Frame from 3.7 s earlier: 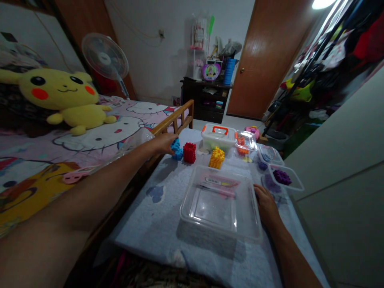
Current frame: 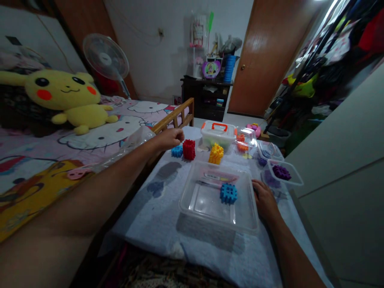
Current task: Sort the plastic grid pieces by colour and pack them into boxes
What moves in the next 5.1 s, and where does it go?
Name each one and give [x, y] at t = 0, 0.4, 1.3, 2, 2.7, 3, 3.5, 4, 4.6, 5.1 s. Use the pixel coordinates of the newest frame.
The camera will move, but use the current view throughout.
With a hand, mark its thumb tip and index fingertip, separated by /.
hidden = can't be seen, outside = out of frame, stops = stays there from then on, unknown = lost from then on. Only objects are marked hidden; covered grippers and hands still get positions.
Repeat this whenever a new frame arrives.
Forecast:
stack of blue grid pieces: [177, 151] [179, 151] [177, 154] [219, 203] [214, 205] [213, 206] [229, 212] stops
left hand: [178, 146]/[184, 143] [176, 157]/[183, 148] [173, 159]/[174, 154] [210, 215]/[218, 204] [208, 210]/[219, 197] [215, 209]/[219, 203] [226, 214]/[231, 214] [226, 219]/[226, 219] [188, 148]/[197, 134] [184, 153]/[190, 147]

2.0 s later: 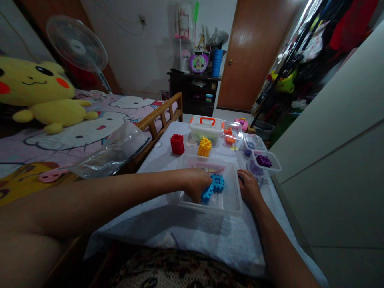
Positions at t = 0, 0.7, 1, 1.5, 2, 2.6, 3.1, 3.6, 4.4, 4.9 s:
stack of blue grid pieces: [208, 193] [204, 196] [203, 196] [218, 200] stops
left hand: [198, 204]/[206, 193] [197, 200]/[207, 187] [203, 198]/[207, 193] [214, 202]/[218, 201] [214, 206]/[213, 206] [176, 142]/[185, 128] [172, 148]/[179, 141] [174, 142]/[180, 135] [173, 150]/[177, 143] [174, 149]/[180, 143]

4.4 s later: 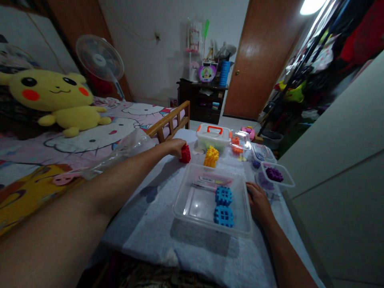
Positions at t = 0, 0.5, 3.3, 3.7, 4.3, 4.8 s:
stack of red grid pieces: [185, 150] [186, 149] hidden hidden [214, 192] [212, 191]

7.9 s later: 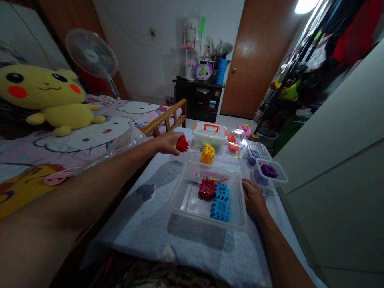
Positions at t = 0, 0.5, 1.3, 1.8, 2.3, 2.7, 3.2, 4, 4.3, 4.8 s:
stack of red grid pieces: [182, 144] [198, 203] [199, 207] [195, 207] [205, 208] stops
left hand: [178, 155]/[184, 146] [193, 211]/[202, 197] [187, 212]/[201, 209] [192, 213]/[197, 213] [196, 225]/[201, 211] [199, 213]/[200, 209] unknown

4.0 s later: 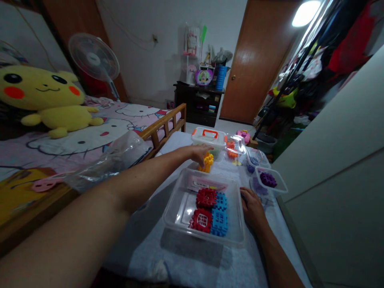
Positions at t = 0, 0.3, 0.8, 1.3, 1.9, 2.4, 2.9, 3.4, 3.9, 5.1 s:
stack of yellow grid pieces: [208, 159] [210, 160] [209, 161] [210, 160] [210, 158] [210, 158] [207, 174] [199, 195] [200, 198] hidden
left hand: [202, 167]/[213, 150] [202, 170]/[214, 155] [203, 168]/[216, 156] [202, 168]/[215, 158] [203, 165]/[214, 155] [203, 165]/[213, 157] [198, 183]/[214, 171] [189, 201]/[199, 192] [194, 198]/[199, 193] [200, 200]/[200, 195]

